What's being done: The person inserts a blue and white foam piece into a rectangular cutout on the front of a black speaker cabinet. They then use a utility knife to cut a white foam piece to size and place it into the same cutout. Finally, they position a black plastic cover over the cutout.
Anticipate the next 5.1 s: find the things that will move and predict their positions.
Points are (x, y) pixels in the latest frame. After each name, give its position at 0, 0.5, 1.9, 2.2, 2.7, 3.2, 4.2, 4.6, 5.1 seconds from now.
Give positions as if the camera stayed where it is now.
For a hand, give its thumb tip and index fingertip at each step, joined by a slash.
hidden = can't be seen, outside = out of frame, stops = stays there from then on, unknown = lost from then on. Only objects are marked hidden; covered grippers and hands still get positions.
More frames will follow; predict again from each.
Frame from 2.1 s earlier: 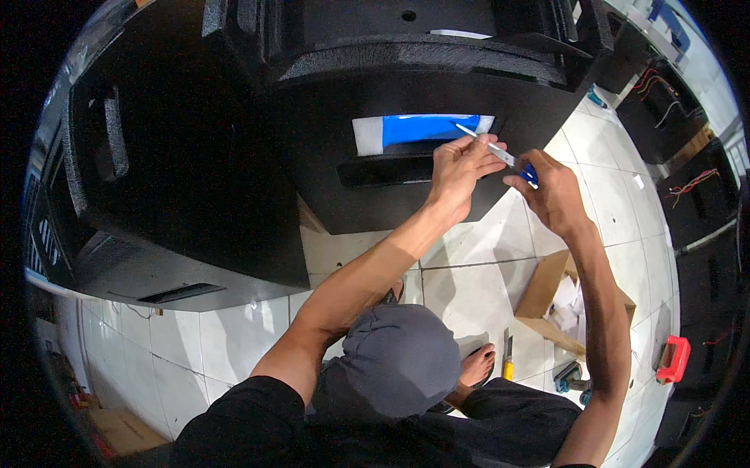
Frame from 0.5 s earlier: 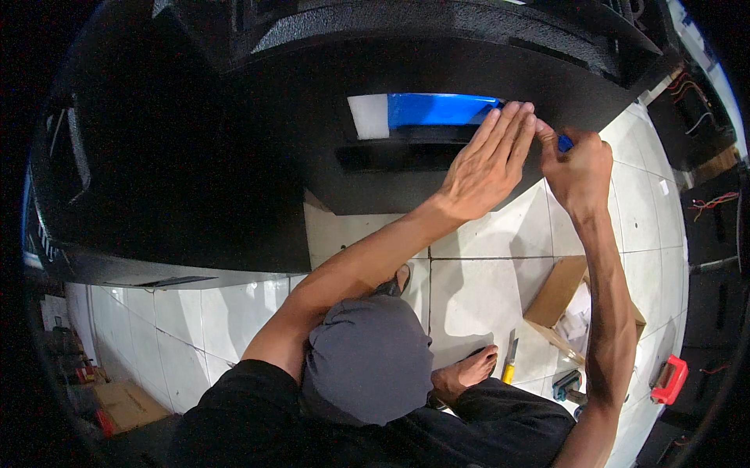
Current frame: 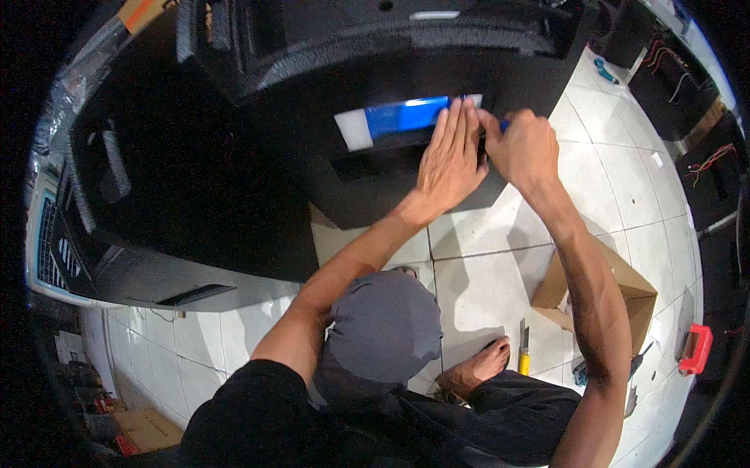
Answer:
blue-handled scissors: (502, 125) (494, 129) (463, 121) (462, 113) (458, 117) (505, 123) (505, 131) (492, 126) (492, 138)
left hand: (483, 162)/(465, 107) (483, 175)/(471, 124) unknown
right hand: (480, 116)/(505, 138) (486, 127)/(512, 148) (459, 123)/(490, 137) (457, 112)/(486, 119) (456, 119)/(485, 131) (504, 125)/(525, 142) (514, 139)/(535, 159) (509, 156)/(503, 115) (497, 169)/(495, 130)

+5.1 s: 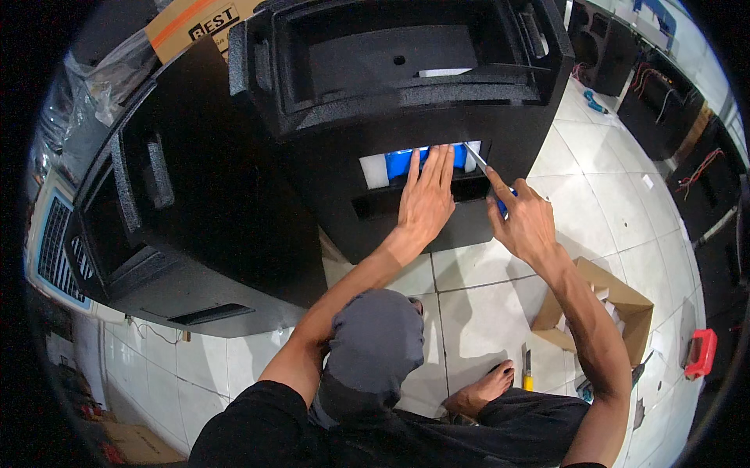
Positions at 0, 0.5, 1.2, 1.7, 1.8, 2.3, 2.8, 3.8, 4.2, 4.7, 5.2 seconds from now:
blue-handled scissors: (489, 175) (489, 170) (459, 180) (445, 164) (445, 156) (473, 176) (462, 181) (395, 145) (383, 167) (429, 201) (456, 156)
left hand: (451, 199)/(448, 150) (452, 200)/(447, 150) (453, 197)/(449, 153) (466, 198)/(457, 157) (464, 192)/(456, 153) (446, 194)/(449, 148) (433, 200)/(428, 158) (376, 113)/(345, 85) (374, 108)/(341, 79) (379, 143)/(352, 86) (395, 151)/(371, 90)
right hand: (493, 202)/(491, 169) (493, 197)/(491, 166) (447, 183)/(461, 163) (429, 162)/(439, 163) (436, 157)/(439, 159) (466, 187)/(472, 165) (449, 191)/(466, 168) (383, 145)/(426, 145) (354, 189)/(403, 172) (431, 223)/(436, 199) (465, 165)/(485, 166)

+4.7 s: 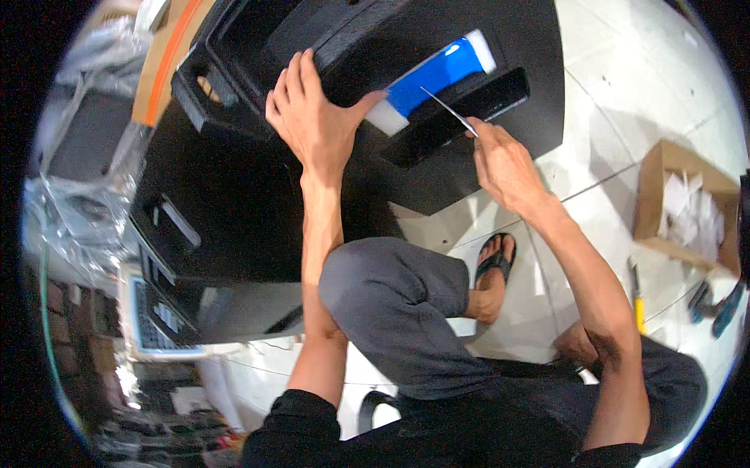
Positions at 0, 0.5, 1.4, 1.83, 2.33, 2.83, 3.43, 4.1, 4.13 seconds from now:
blue-handled scissors: (466, 125) (471, 63) (467, 69) (443, 77) (443, 73) (479, 135) (545, 210) (594, 200) (593, 202)
left hand: (378, 89)/(311, 52) (400, 88)/(329, 45) (394, 92)/(330, 52) (392, 95)/(332, 52) (394, 91)/(328, 49) (398, 96)/(344, 55) (456, 120)/(442, 74) (477, 132)/(458, 79) (472, 134)/(456, 82)
right hand: (479, 148)/(473, 120) (484, 69)/(508, 61) (463, 69)/(503, 73) (451, 76)/(491, 77) (438, 67)/(471, 66) (509, 140)/(516, 144) (558, 219)/(581, 214) (598, 207)/(622, 198) (599, 208)/(622, 199)

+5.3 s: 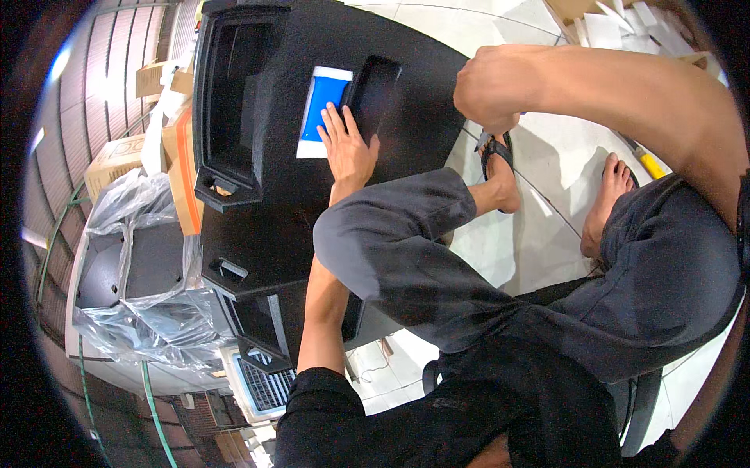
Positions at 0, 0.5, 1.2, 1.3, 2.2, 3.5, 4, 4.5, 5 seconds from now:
blue-handled scissors: (484, 139) (469, 138) (475, 141) (479, 140) (542, 111) (527, 88) (579, 77) (573, 84) (552, 89)
white foam strip: (260, 82) (260, 82) (260, 82) (260, 82) (260, 82) (261, 61) (279, 129) (310, 118) (305, 119)
left hand: (375, 138)/(342, 106) (355, 127)/(335, 112) (306, 120)/(254, 108) (306, 117)/(254, 106) (316, 96)/(261, 87) (280, 67)/(278, 69) (312, 142)/(297, 137) (327, 136)/(312, 134) (326, 132)/(308, 133)
right hand: (496, 110)/(500, 106) (490, 117)/(492, 113) (498, 121)/(500, 114) (498, 124)/(503, 115) (529, 119)/(555, 87) (516, 94)/(538, 69) (572, 79)/(592, 69) (569, 88)/(583, 89) (405, 102)/(376, 86)

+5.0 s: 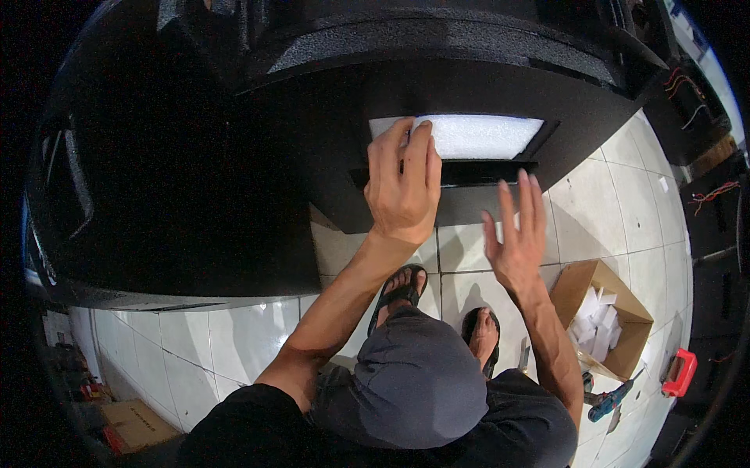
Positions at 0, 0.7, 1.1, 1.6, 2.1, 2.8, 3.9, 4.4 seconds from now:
white foam strip: (475, 137) (479, 137) (475, 134) (472, 130) (478, 131) (472, 133) (479, 220) (482, 267)
left hand: (429, 145)/(427, 125) (474, 201)/(470, 147) (477, 197)/(472, 145) (457, 182)/(448, 138) (464, 183)/(481, 144) (468, 186)/(486, 142) (459, 226)/(451, 187) (486, 278)/(485, 245)
right hand: (488, 214)/(504, 184) (465, 179)/(474, 144) (475, 178)/(473, 144) (508, 178)/(493, 142) (499, 187)/(498, 146) (502, 153)/(505, 122) (505, 237)/(505, 220) (503, 362)/(514, 355)

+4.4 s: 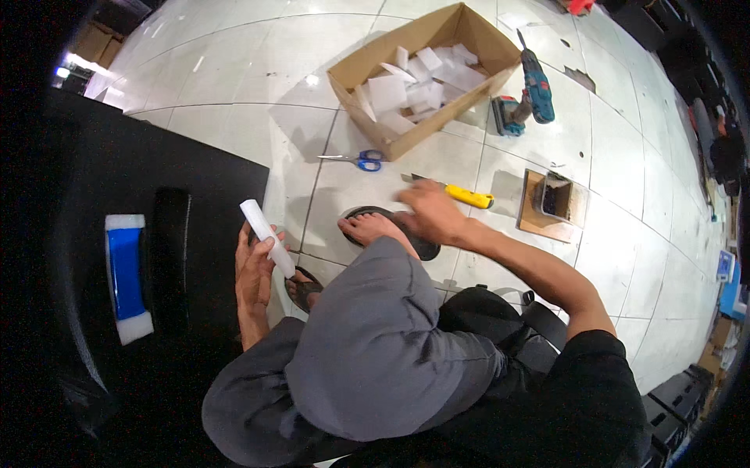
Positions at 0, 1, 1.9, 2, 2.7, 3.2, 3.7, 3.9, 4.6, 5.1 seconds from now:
white foam strip: (267, 238) (346, 189) (346, 192) (347, 192) (345, 187) (347, 189) (347, 189) (348, 190) (351, 192) (355, 197)
yellow utility knife: (455, 192) (357, 169) (343, 182) (344, 182) (335, 178) (350, 183) (356, 188) (364, 193) (375, 202) (373, 203)
left hand: (274, 239)/(260, 218) (339, 184)/(319, 171) (340, 183)/(325, 173) (341, 183)/(326, 173) (336, 181)/(324, 172) (335, 180)/(326, 172) (334, 179)/(324, 170) (336, 180)/(324, 172) (337, 181)/(331, 173) (348, 191)/(358, 186)
right hand: (404, 221)/(402, 204) (383, 189)/(382, 181) (366, 199)/(370, 191) (365, 200)/(370, 192) (357, 194)/(367, 192) (368, 217)/(377, 214) (375, 210)/(385, 208) (371, 224)/(382, 221) (392, 225)/(406, 223) (391, 226)/(403, 222)

